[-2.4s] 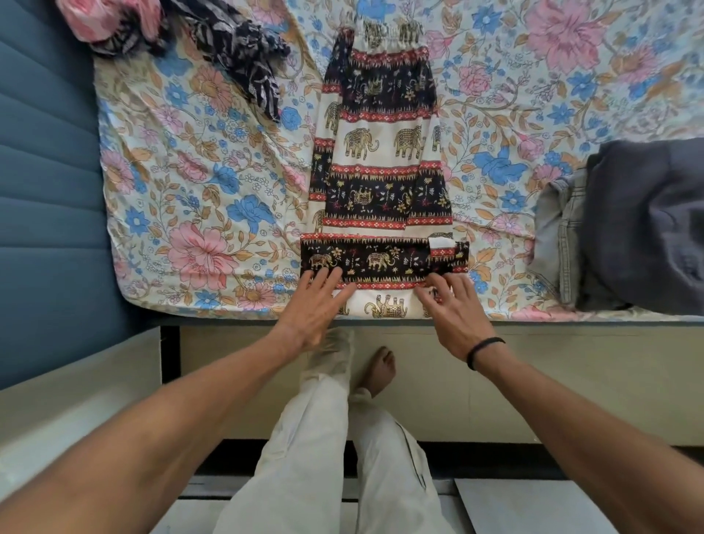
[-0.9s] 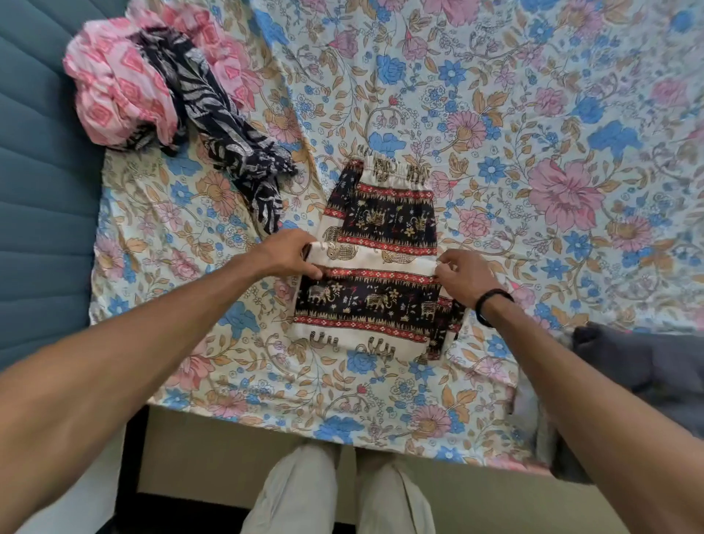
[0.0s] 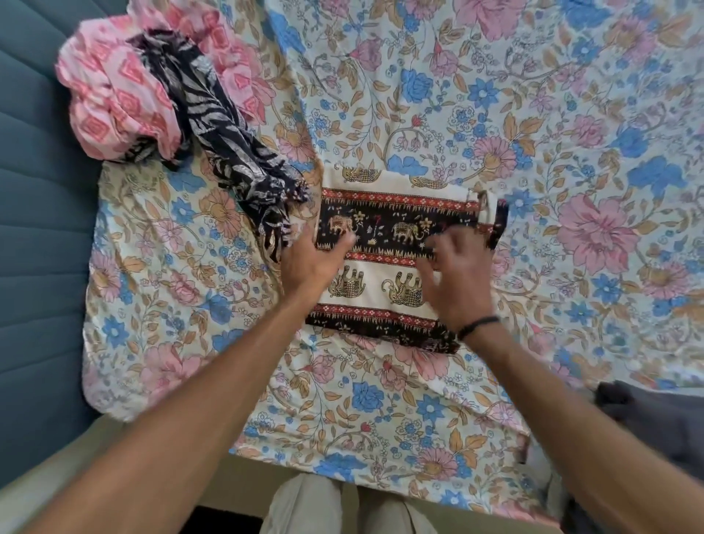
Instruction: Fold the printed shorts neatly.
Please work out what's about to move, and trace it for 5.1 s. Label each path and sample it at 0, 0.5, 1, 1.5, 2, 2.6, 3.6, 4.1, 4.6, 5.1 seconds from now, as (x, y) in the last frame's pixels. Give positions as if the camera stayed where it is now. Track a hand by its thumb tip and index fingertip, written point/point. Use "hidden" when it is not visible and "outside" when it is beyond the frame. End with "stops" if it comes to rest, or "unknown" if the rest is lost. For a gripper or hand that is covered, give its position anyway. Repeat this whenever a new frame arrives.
elephant print trousers: (396, 259) (402, 254) (325, 301) (369, 311) (376, 322) (408, 347) hidden hidden hidden hidden
left hand: (354, 234)/(310, 232) (342, 270)/(350, 276) (293, 329)/(315, 324) (279, 340)/(261, 329) (379, 290)/(355, 271) (423, 303)/(407, 246) unknown
right hand: (422, 261)/(431, 249) (355, 308)/(378, 266) (349, 266)/(338, 262) (390, 341)/(426, 320) (393, 299)/(396, 265) (446, 235)/(441, 222) unknown

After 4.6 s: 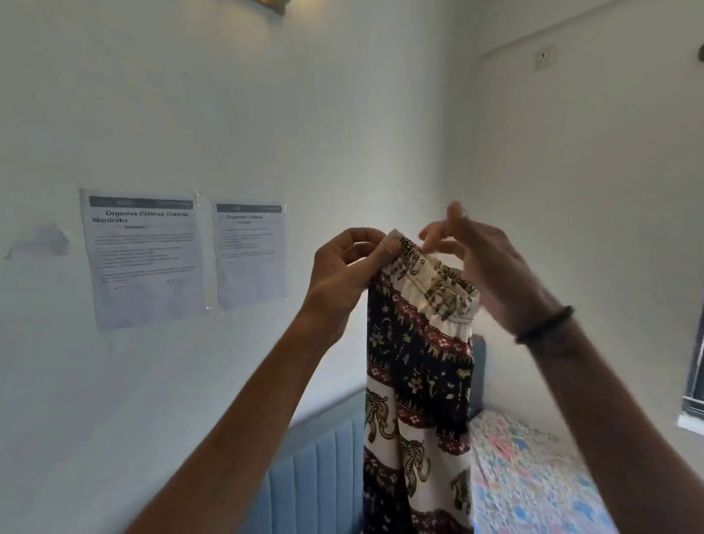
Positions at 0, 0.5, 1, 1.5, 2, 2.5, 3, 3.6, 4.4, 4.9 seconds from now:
elephant print trousers: (418, 396) (380, 449) (366, 463) outside outside outside outside outside outside outside
left hand: (397, 244)/(388, 246) (366, 288)/(355, 281) (305, 258)/(309, 255) (315, 338)/(323, 331) (477, 502)/(475, 497) outside outside outside outside outside
right hand: (444, 199)/(422, 241) (406, 329)/(434, 332) (391, 316)/(392, 296) outside outside outside outside outside outside outside

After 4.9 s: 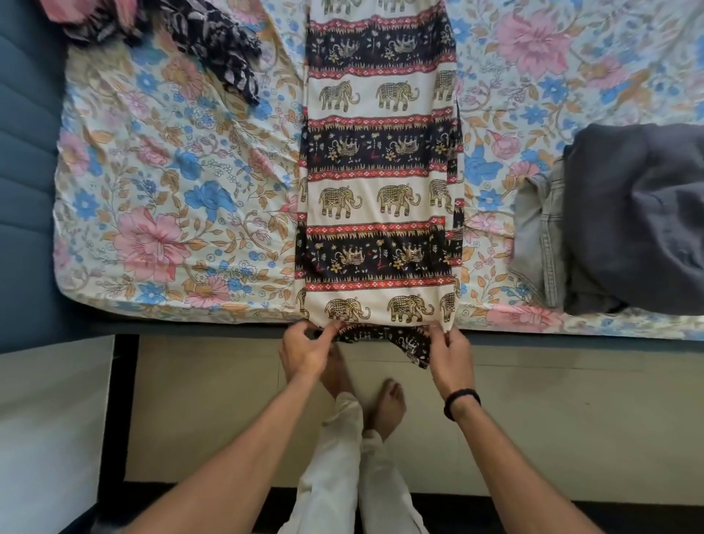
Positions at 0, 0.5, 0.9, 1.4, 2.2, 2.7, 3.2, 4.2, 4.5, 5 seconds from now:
elephant print trousers: (381, 160) (381, 168) (379, 180) (381, 135) (372, 89) (376, 85) (373, 70) (381, 149) (382, 149) (381, 117)
left hand: (340, 318)/(324, 334) (337, 331)/(323, 328) (318, 376)/(313, 376) (299, 312)/(306, 306) (312, 164)/(293, 153) outside outside (356, 150)/(363, 128) (319, 195)/(290, 195) (306, 191)/(288, 179)
right hand: (435, 320)/(426, 328) (413, 322)/(424, 326) (439, 377)/(428, 368) (471, 304)/(481, 286) (421, 173)/(478, 151) outside outside (400, 148)/(392, 132) (411, 193)/(463, 182) (449, 187)/(473, 169)

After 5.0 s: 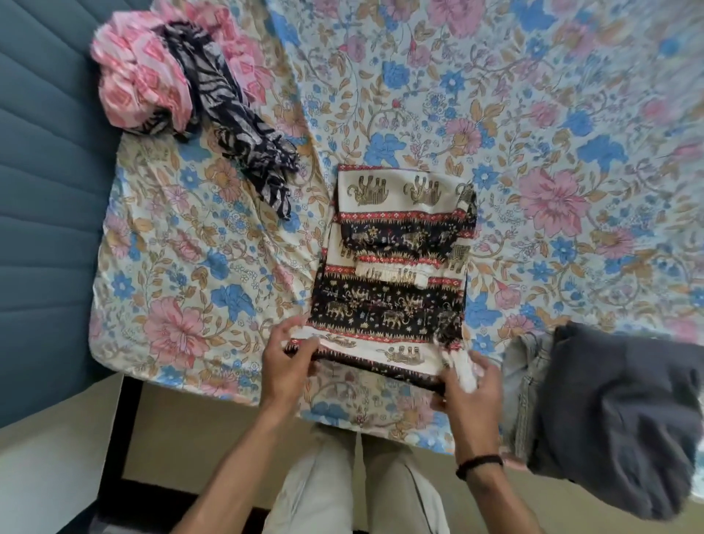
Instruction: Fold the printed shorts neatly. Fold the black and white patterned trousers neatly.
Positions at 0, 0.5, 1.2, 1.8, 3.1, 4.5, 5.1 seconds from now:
elephant print trousers: (396, 277) (401, 221) (409, 215) (425, 192) (516, 236) (534, 231) (534, 231)
black and white leaf-patterned trousers: (233, 121) (233, 121) (233, 121) (233, 121) hidden (230, 200) (144, 207)
left hand: (318, 340)/(304, 321) (349, 144)/(351, 156) (394, 204)/(379, 167) (422, 156)/(442, 165) (484, 193)/(468, 165) (265, 299)/(248, 265) (253, 291)/(244, 171)
right hand: (442, 367)/(467, 350) (474, 162)/(466, 176) (452, 210)/(491, 211) (431, 187)/(442, 170) (560, 215)/(558, 171) (275, 298)/(277, 304) (248, 218)/(253, 247)

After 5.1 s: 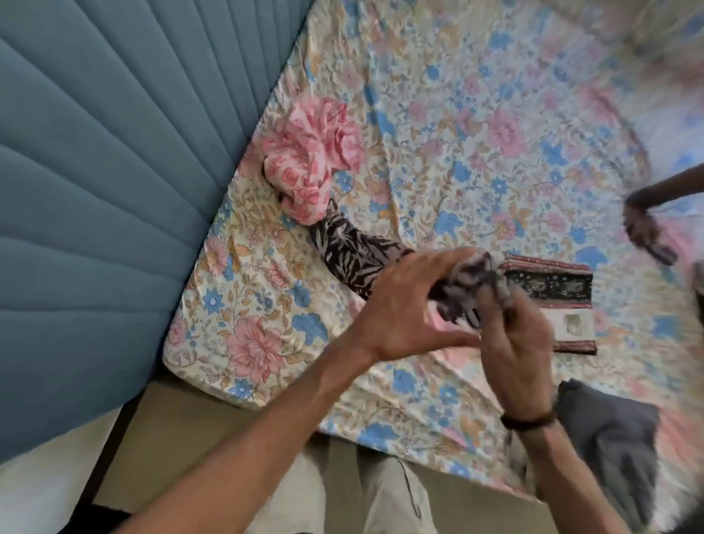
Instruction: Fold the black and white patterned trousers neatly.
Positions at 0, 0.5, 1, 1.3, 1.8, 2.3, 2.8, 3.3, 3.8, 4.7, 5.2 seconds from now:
black and white leaf-patterned trousers: (363, 259) hidden (660, 291) (484, 390) (403, 301) (373, 295) (385, 321) (437, 324) hidden hidden hidden
left hand: (477, 333)/(465, 257) outside outside unknown

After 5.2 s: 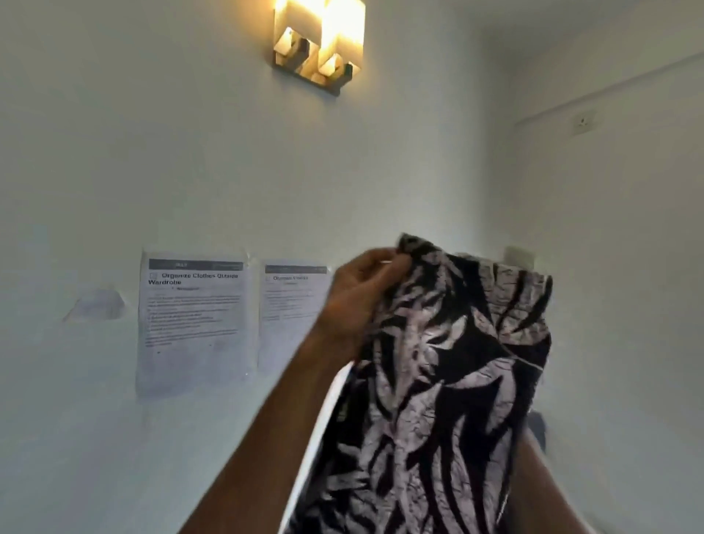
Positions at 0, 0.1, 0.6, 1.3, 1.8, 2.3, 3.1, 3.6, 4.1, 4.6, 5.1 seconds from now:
black and white leaf-patterned trousers: (435, 396) (440, 405) (430, 460) outside outside outside outside (381, 518) outside outside outside
left hand: (398, 262)/(397, 256) (425, 280)/(418, 275) (409, 324)/(399, 314) (404, 522)/(395, 528) outside outside outside (363, 382)/(344, 379) (330, 462)/(319, 458) outside outside

